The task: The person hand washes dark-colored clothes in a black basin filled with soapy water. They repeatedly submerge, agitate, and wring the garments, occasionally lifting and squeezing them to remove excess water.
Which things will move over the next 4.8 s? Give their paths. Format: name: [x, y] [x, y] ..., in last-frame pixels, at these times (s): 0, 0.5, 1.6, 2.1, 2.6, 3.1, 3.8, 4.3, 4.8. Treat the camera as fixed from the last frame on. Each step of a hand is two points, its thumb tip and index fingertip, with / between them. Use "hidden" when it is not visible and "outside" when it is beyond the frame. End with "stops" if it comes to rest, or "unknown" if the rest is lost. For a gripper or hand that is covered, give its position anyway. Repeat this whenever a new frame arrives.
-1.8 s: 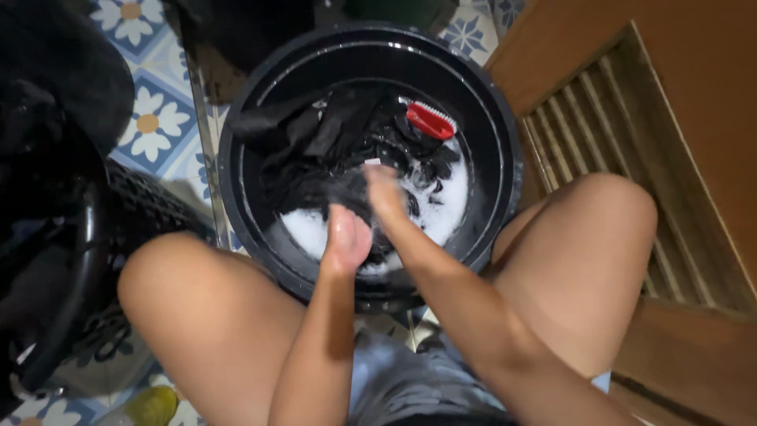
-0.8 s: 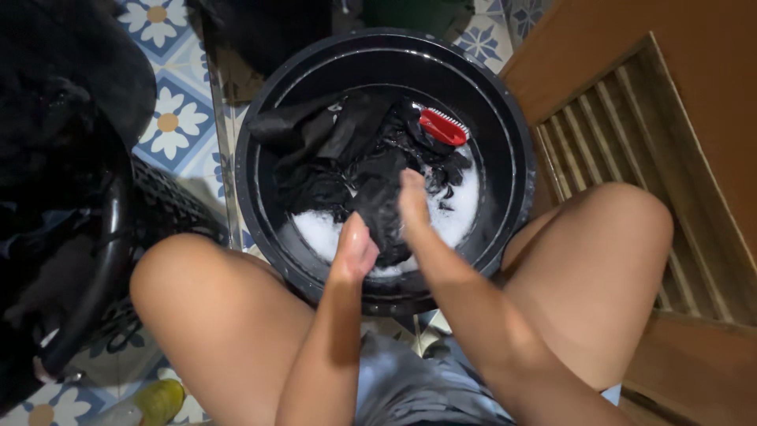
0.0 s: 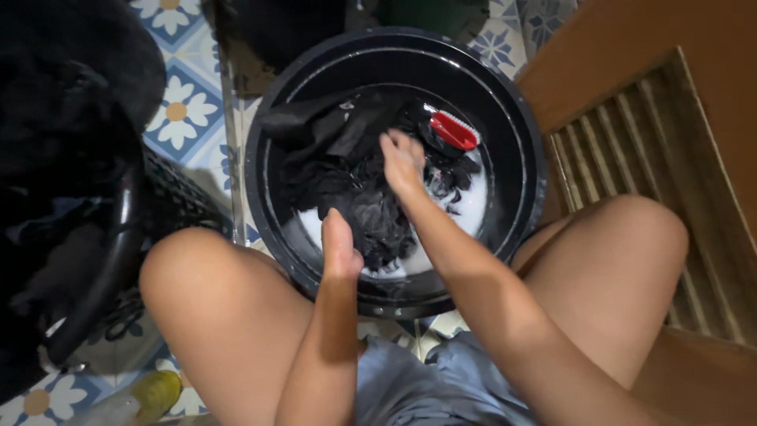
wet black garment: [374, 219] [352, 199] [382, 227] [385, 228] [368, 198] [376, 214] [387, 225] [393, 223] [364, 212]
left hand: [341, 201]/[357, 194] [292, 179]/[332, 161] [360, 202]/[376, 195] [363, 203]/[376, 197] [336, 183]/[356, 173] [345, 198]/[365, 192] [374, 195]/[385, 195] [400, 232]/[396, 207] [296, 186]/[328, 175]
right hand: [383, 142]/[387, 133] [403, 193]/[381, 203] [360, 204]/[374, 201] [366, 198]/[381, 196] [395, 244]/[398, 196] [378, 233]/[381, 208] [379, 189]/[390, 194] [392, 227]/[400, 159] [405, 219]/[406, 178]

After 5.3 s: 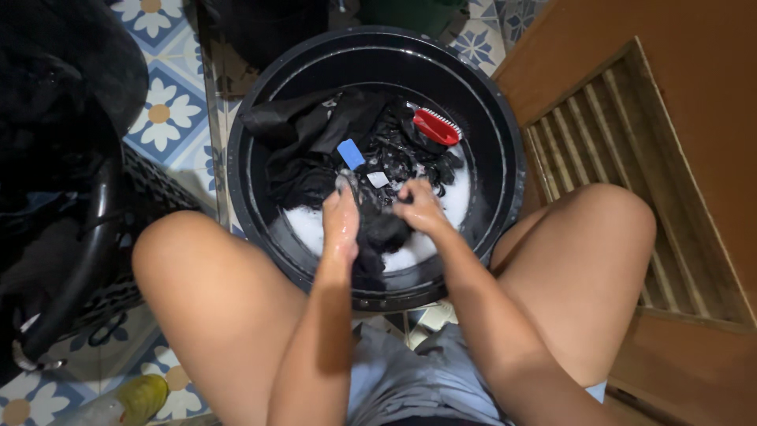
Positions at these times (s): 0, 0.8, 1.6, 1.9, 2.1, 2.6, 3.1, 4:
wet black garment: [377, 231] [365, 218] [396, 208] [392, 194] [355, 195] [358, 218] [372, 212] [373, 212]
left hand: [346, 180]/[364, 197] [354, 194]/[374, 195] [375, 195]/[370, 176] [386, 198]/[384, 178] [344, 176]/[340, 158] [339, 191]/[359, 186] [348, 192]/[373, 193] [386, 252]/[371, 227]
right hand: [394, 209]/[405, 189] [346, 209]/[357, 206] [413, 152]/[415, 163] [422, 172]/[410, 138] [394, 250]/[387, 222] [338, 225]/[355, 210] [351, 211]/[359, 211] [404, 240]/[407, 205]

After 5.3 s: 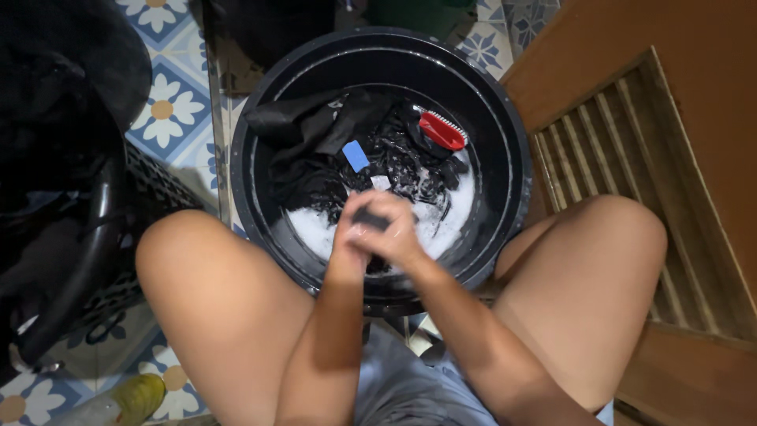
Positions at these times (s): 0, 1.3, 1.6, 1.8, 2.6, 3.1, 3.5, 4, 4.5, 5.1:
wet black garment: [371, 221] [378, 227] [387, 208] [365, 222] [377, 221] [377, 204] [370, 209] [379, 203] [387, 220] [377, 214]
left hand: [350, 197]/[372, 198] [358, 198]/[367, 193] [357, 182]/[366, 198] [358, 194]/[350, 191] [354, 189]/[369, 194] [331, 173]/[323, 179] [366, 205]/[366, 198] [341, 181]/[361, 179] [355, 196]/[371, 201] [341, 189]/[346, 193]
right hand: [358, 226]/[360, 216] [359, 202]/[365, 207] [407, 182]/[412, 183] [395, 237]/[394, 214] [382, 190]/[386, 195] [418, 158]/[428, 151] [378, 253]/[402, 198] [396, 201]/[389, 161] [388, 189]/[390, 174] [398, 209]/[415, 177]

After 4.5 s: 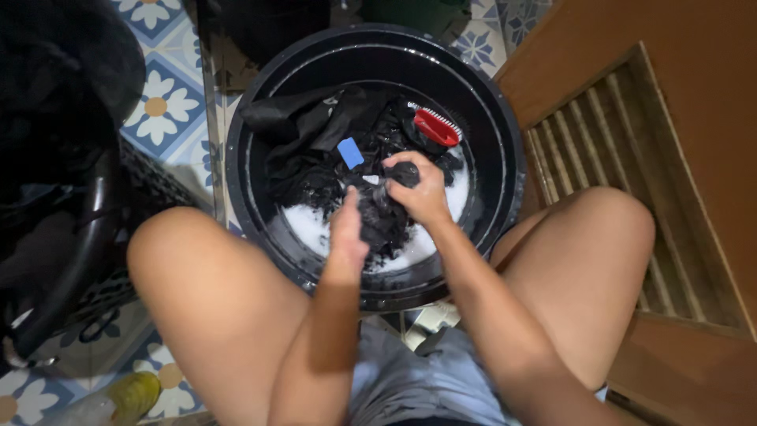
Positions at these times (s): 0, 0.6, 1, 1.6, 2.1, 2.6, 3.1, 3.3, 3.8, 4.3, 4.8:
wet black garment: [383, 213] [374, 207] [360, 196] [372, 204] [377, 208] [373, 211] [357, 225] [380, 217] [391, 212] [367, 195] [360, 208]
left hand: [352, 189]/[368, 194] [338, 182]/[343, 186] [303, 169]/[310, 166] [347, 190]/[358, 188] [355, 189]/[372, 188] [351, 165]/[357, 168] [351, 186]/[364, 186] [356, 187]/[371, 193] [398, 209]/[383, 176] [331, 160]/[324, 122] [349, 171]/[361, 172]
right hand: [384, 181]/[386, 166] [395, 203]/[412, 171] [394, 204]/[393, 198] [356, 182]/[368, 175] [363, 179]/[376, 182] [382, 216]/[388, 184] [352, 221]/[364, 212] [398, 178]/[402, 185] [389, 180]/[392, 179] [390, 223]/[391, 197] [340, 209]/[357, 197]

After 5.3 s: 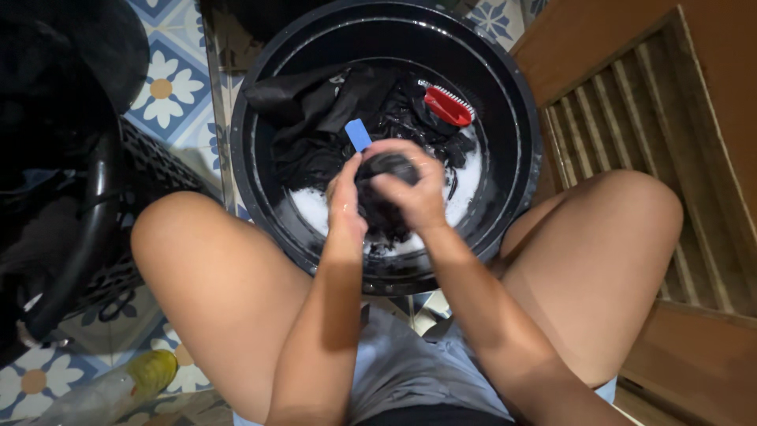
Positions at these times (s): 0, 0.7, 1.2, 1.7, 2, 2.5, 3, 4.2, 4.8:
wet black garment: [386, 192] [407, 206] [386, 175] [377, 190] [372, 200] [372, 191] [357, 198] [360, 191] [390, 195]
blue soap bar: [358, 135] [358, 135] [358, 135] [358, 135] [358, 135] [358, 135] [357, 135] [377, 163] [417, 179]
left hand: [352, 157]/[360, 162] [413, 224]/[382, 155] [377, 165]/[374, 139] [317, 166]/[327, 155] [359, 177]/[376, 175] [361, 174]/[378, 171] [362, 192]/[352, 183] [320, 156]/[347, 142] [365, 167]/[392, 161]
right hand: [380, 184]/[380, 158] [397, 167]/[401, 182] [390, 224]/[391, 171] [416, 186]/[406, 155] [363, 174]/[376, 179] [359, 174]/[370, 177] [352, 158]/[362, 112] [390, 148]/[367, 148] [401, 145]/[391, 133]

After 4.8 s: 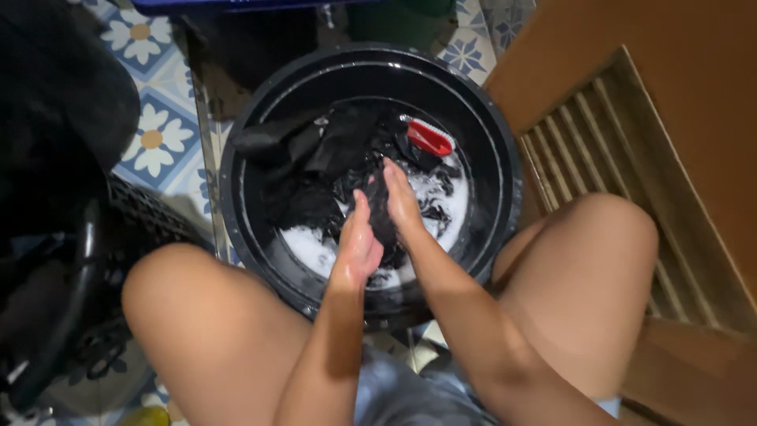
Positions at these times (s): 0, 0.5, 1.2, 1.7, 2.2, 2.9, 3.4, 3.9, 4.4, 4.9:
wet black garment: [378, 219] [403, 212] [348, 191] [358, 205] [348, 211] [347, 205] [335, 211] [378, 202] [343, 207] [362, 213]
blue soap bar: [405, 202] [436, 211] [357, 200] hidden hidden [366, 188] hidden hidden hidden hidden
left hand: [353, 195]/[379, 186] [362, 178]/[405, 156] [334, 191]/[357, 180] [322, 189]/[351, 176] [352, 198]/[364, 193] [339, 203]/[356, 193] [344, 198]/[363, 186] [349, 192]/[376, 182] [353, 208]/[362, 204] [356, 202]/[368, 199]
right hand: [386, 170]/[376, 160] [439, 188]/[415, 181] [361, 203]/[362, 187] [384, 198]/[378, 188] [370, 213]/[370, 203] [366, 190]/[365, 175] [365, 202]/[368, 182] [410, 188]/[391, 185] [378, 179]/[381, 168] [372, 188]/[366, 179]

